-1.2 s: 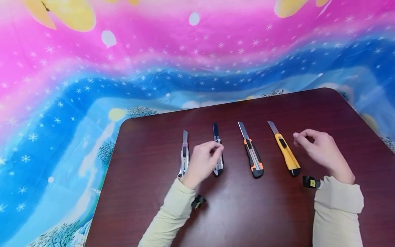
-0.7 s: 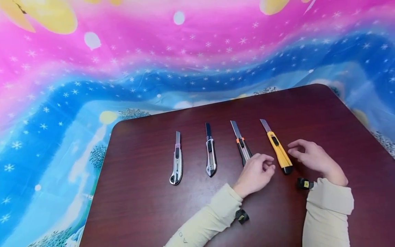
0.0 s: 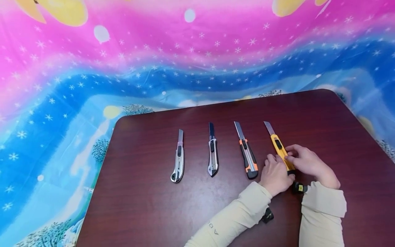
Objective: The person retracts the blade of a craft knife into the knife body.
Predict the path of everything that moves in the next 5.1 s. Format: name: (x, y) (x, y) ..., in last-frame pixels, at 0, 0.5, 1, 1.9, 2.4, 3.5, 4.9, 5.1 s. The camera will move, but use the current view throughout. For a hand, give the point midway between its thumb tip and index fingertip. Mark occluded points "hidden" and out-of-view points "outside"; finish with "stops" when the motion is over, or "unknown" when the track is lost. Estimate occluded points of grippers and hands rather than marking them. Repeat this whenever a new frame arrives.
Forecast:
yellow craft knife: (281, 150) (282, 149) (283, 139) (247, 142) (226, 143) (219, 146) stops
left hand: (289, 166) (289, 166) (289, 156) (253, 164) (235, 171) (228, 172) stops
right hand: (288, 154) (289, 153) (289, 141) (251, 139) (228, 137) (214, 138) (211, 135) (211, 135)

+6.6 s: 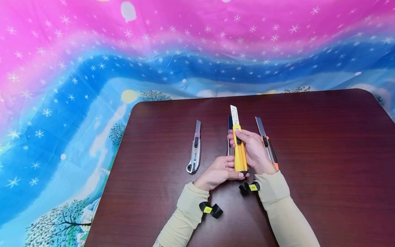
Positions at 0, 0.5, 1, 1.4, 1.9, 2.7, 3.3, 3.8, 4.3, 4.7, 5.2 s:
left hand: (248, 170) (246, 168) (245, 165) (245, 167) (245, 167) (244, 164) (242, 163) (243, 163) (242, 163) (242, 164) (241, 161)

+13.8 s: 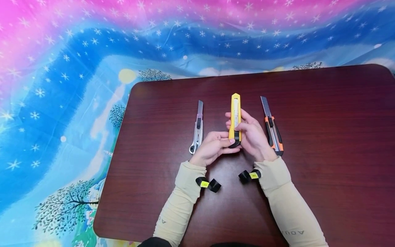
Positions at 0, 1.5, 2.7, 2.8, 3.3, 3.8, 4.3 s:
yellow craft knife: (236, 120) (241, 118) (309, 120) (312, 123) (312, 130) (308, 131) (308, 131)
left hand: (240, 139) (244, 139) (264, 151) (269, 150) (281, 137) (280, 134) (279, 134)
right hand: (237, 117) (238, 116) (305, 115) (308, 117) (309, 125) stops

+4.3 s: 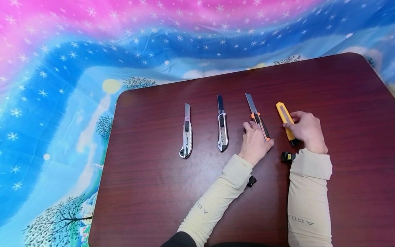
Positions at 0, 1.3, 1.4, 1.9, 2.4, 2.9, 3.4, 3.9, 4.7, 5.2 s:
orange and black craft knife: (258, 123) (255, 117) (254, 115) (242, 120) (239, 122) (238, 121) stops
left hand: (264, 130) (258, 125) (258, 126) (252, 150) (248, 151) stops
right hand: (290, 119) (260, 113) (259, 110) (243, 109) (234, 111) stops

